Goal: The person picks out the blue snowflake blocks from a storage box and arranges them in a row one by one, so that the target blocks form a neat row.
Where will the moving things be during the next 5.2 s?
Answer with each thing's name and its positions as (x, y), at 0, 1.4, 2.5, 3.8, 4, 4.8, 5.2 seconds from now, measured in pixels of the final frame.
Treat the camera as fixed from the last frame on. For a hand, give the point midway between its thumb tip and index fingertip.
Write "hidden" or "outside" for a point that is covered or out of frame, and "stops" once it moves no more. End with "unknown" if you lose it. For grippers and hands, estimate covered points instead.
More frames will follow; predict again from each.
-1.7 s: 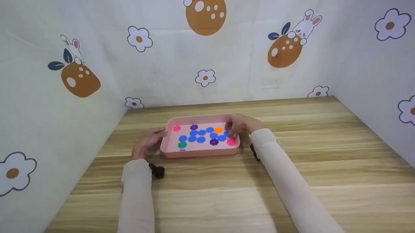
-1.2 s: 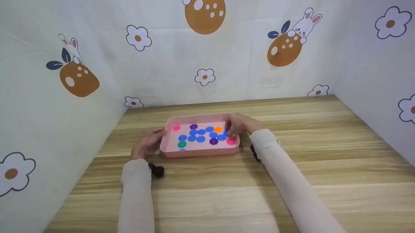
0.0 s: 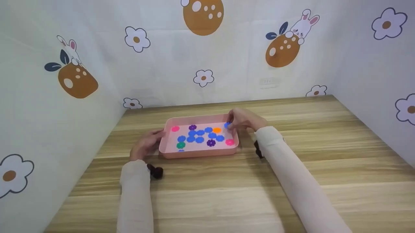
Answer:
blue snowflake block: (228, 126) (244, 130) stops
blue snowflake block: (220, 138) (220, 138) (219, 139) (219, 139) (219, 138) (237, 124) (251, 128)
right hand: (225, 129) (239, 125) (216, 140) (216, 141) (216, 141) (235, 127) (250, 130)

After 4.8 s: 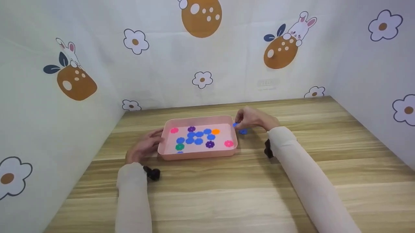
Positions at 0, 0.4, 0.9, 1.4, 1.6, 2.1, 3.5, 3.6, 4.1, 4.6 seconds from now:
blue snowflake block: (235, 126) (250, 129) stops
right hand: (234, 128) (249, 132) (248, 132) (248, 133) (246, 130) (221, 123) (209, 143) (209, 143) (209, 143) (205, 143)

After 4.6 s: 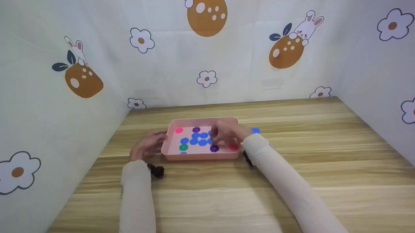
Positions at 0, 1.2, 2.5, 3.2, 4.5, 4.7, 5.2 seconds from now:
blue snowflake block: (211, 140) (219, 132) (263, 130) stops
right hand: (208, 142) (217, 135) (263, 132) (244, 122) (200, 146) stops

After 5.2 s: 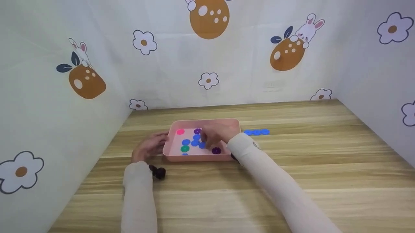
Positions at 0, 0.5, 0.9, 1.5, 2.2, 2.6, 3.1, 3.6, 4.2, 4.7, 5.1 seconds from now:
blue snowflake block: (202, 146) (202, 145) (202, 146) (202, 146) (209, 140) (222, 132) (245, 121) (271, 126) (273, 131) stops
right hand: (204, 149) (202, 148) (200, 149) (201, 150) (208, 142) (221, 135) (244, 125) (269, 130) (273, 133) (262, 124) (234, 118)

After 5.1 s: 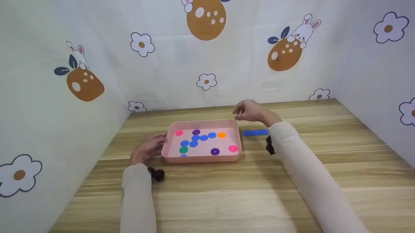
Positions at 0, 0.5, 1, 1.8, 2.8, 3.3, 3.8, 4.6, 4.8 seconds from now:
blue snowflake block: (212, 135) (212, 135) (212, 135) (213, 137) (214, 139) (226, 153) stops
right hand: (232, 119) (210, 130) (210, 137) (211, 139) (211, 141) (211, 139) (222, 148) (227, 154) (226, 154)

